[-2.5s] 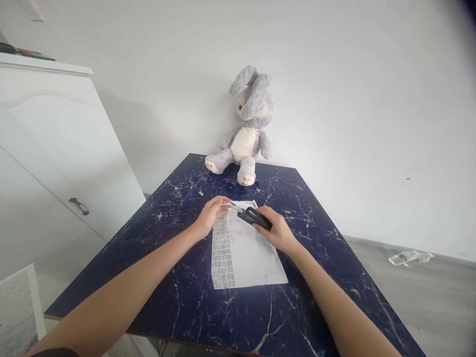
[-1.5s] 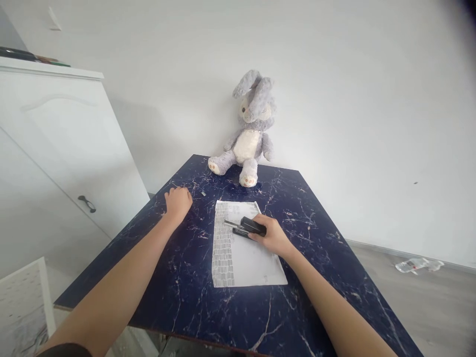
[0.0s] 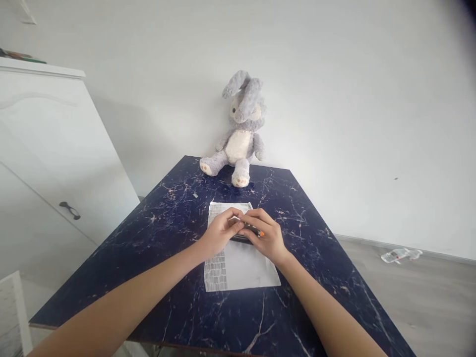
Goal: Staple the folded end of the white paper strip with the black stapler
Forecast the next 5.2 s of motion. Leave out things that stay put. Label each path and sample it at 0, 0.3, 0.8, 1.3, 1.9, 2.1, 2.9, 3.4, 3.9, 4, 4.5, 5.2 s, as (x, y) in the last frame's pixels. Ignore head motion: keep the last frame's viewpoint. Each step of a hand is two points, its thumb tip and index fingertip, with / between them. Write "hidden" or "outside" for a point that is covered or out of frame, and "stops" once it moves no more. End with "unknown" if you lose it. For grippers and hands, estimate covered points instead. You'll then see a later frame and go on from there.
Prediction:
strip of metal staples: (239, 218) (212, 199) (196, 200) (201, 207) (201, 207) (202, 208) (216, 210) (211, 209) (214, 212) (213, 213) (215, 223) (213, 225)
short piece of metal staples: hidden (259, 208) (280, 208) (278, 213) stops
left hand: (246, 223)/(245, 221) (212, 201)/(216, 197) (194, 202)/(198, 198) (197, 202)/(200, 203) (195, 207)/(204, 204) (203, 208)/(203, 204) (217, 205)/(220, 207) (211, 207)/(215, 205) (224, 210)/(225, 213) (225, 214)/(226, 216) (224, 231)/(227, 229) (221, 233)/(226, 233)
right hand: (243, 230)/(240, 217) (262, 210)/(260, 209) (273, 205)/(274, 205) (241, 236)/(239, 230) stops

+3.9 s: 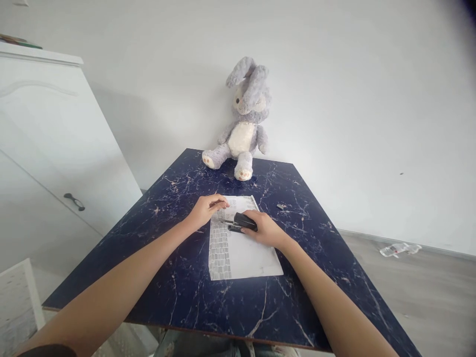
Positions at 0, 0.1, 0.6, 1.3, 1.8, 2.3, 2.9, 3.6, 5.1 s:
black stapler: (244, 223) (243, 223) (244, 223) (243, 224) (244, 227) (281, 212) (264, 225) (259, 231) (238, 216)
white printed paper sheet: (242, 241) (242, 241) (242, 241) (242, 241) (242, 241) (232, 236) (222, 230) (223, 230) (228, 245)
strip of metal staples: (217, 204) (217, 206) (218, 216) (216, 218) hidden hidden hidden hidden hidden
left hand: (227, 203)/(228, 206) (228, 206)/(229, 209) (227, 223)/(230, 222) (224, 226)/(229, 225) (236, 233)/(234, 221) (228, 227)/(234, 223) (237, 238)/(247, 225) (243, 247)/(249, 229) (231, 215)/(226, 225)
right hand: (244, 229)/(244, 224) (244, 229)/(244, 224) (244, 229)/(244, 224) (245, 229)/(244, 224) (239, 234)/(238, 226) (276, 217)/(279, 214) (257, 234)/(261, 229) (252, 240)/(252, 235) (237, 223)/(239, 222)

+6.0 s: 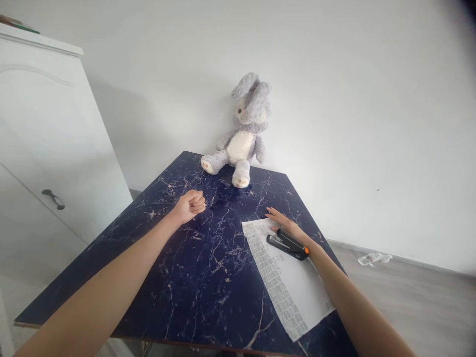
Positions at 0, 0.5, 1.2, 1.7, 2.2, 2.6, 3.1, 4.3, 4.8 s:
black stapler: (289, 244) (289, 244) (289, 244) (289, 244) (235, 224) (237, 226) (235, 224) (239, 225) (239, 225)
white printed paper sheet: (286, 275) (231, 258) (183, 250) (229, 257) (233, 254) stops
left hand: (202, 193)/(189, 203) (168, 179)/(160, 192) (153, 176)/(151, 192) (220, 199)/(210, 212) (223, 210)/(213, 220) (213, 192)/(219, 201) (214, 192)/(219, 198) (234, 216)/(235, 207) (231, 213)/(229, 204)
right hand: (273, 227)/(266, 215) (237, 214)/(235, 204) (203, 215)/(188, 208) (244, 217)/(237, 213) (236, 228)/(238, 227) (251, 235)/(239, 226) (242, 230)/(230, 219) (241, 221)/(232, 214) (245, 219)/(240, 212)

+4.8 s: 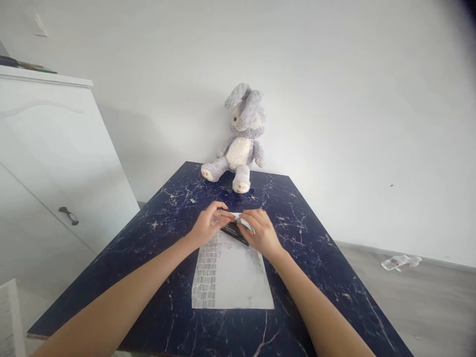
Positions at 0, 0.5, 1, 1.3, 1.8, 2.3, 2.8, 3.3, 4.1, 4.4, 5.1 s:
black stapler: (235, 232) (235, 232) (233, 229) (234, 227) (234, 227) (235, 227) (235, 236) (263, 219) (256, 232) (247, 234) (236, 236)
white printed paper sheet: (231, 261) (231, 261) (231, 261) (231, 261) (231, 261) (231, 261) (231, 261) (232, 258) (215, 241) stops
strip of metal staples: (234, 217) (221, 211) (211, 205) (213, 216) (215, 220) (212, 220) hidden hidden hidden hidden hidden
left hand: (228, 219)/(226, 210) (191, 206)/(197, 204) (211, 202)/(214, 202) (221, 216)/(222, 214) (223, 224)/(224, 223) (219, 224)/(223, 222) (224, 242)/(229, 225) (233, 243)/(237, 224) (235, 244)/(241, 229) (238, 247)/(244, 232) (238, 249)/(242, 230)
right hand: (243, 225)/(238, 218) (285, 220)/(285, 220) (239, 224)/(238, 217) (236, 233)/(231, 222) (237, 233)/(232, 221) (237, 232)/(232, 220) (234, 238)/(229, 226) (263, 219)/(262, 211) (255, 239)/(250, 231) (248, 242)/(243, 234) (238, 225)/(239, 231)

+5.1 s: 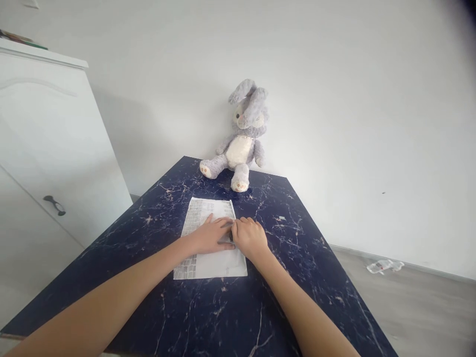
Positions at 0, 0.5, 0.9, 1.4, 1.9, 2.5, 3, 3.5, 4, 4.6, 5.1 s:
black stapler: (234, 235) (239, 233) (255, 226) (236, 222) (224, 223) (227, 237) (227, 235) (227, 237) (230, 225) (231, 216) (222, 234)
left hand: (235, 248)/(239, 229) (235, 247)/(241, 230) (235, 249)/(241, 231) (223, 213)/(227, 216) (220, 213)/(226, 216) (216, 205)/(222, 215) (218, 206)/(223, 216) (214, 203)/(220, 212) (208, 199)/(214, 206) (214, 202)/(215, 207) (225, 221)/(224, 218)
right hand: (236, 224)/(236, 230) (235, 231)/(235, 234) (252, 229)/(255, 227) (233, 222)/(239, 224) (225, 228)/(227, 224) (240, 246)/(225, 232) (237, 248)/(225, 232) (243, 248)/(227, 233) (233, 234)/(225, 224) (243, 223)/(228, 212) (221, 240)/(221, 234)

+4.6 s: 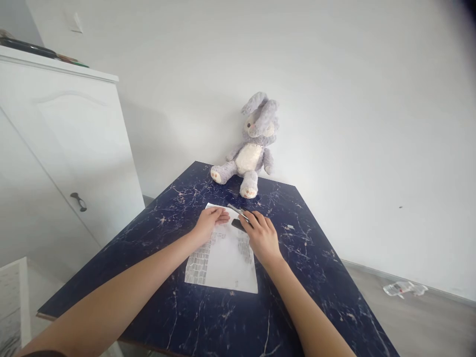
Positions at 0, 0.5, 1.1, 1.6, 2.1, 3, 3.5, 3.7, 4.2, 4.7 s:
black stapler: (242, 221) (232, 238) (237, 244) (231, 236) (248, 231) (249, 230) (250, 230) (257, 232) (242, 228) (255, 252)
white printed paper sheet: (222, 250) (222, 250) (222, 250) (222, 250) (222, 250) (222, 250) (222, 250) (222, 250) (222, 250) (251, 264)
left hand: (226, 207)/(226, 211) (236, 226)/(235, 223) (239, 235)/(230, 239) (224, 206)/(223, 210) (235, 227)/(236, 224) (235, 231)/(236, 228) (235, 230)/(237, 229) (233, 232)/(239, 230) (227, 207)/(226, 211) (217, 200)/(217, 208)
right hand: (253, 228)/(239, 217) (231, 244)/(231, 238) (239, 237)/(234, 232) (231, 246)/(232, 236) (249, 236)/(247, 230) (251, 237)/(248, 230) (253, 237)/(249, 230) (258, 237)/(255, 231) (240, 233)/(241, 228) (256, 260)/(258, 256)

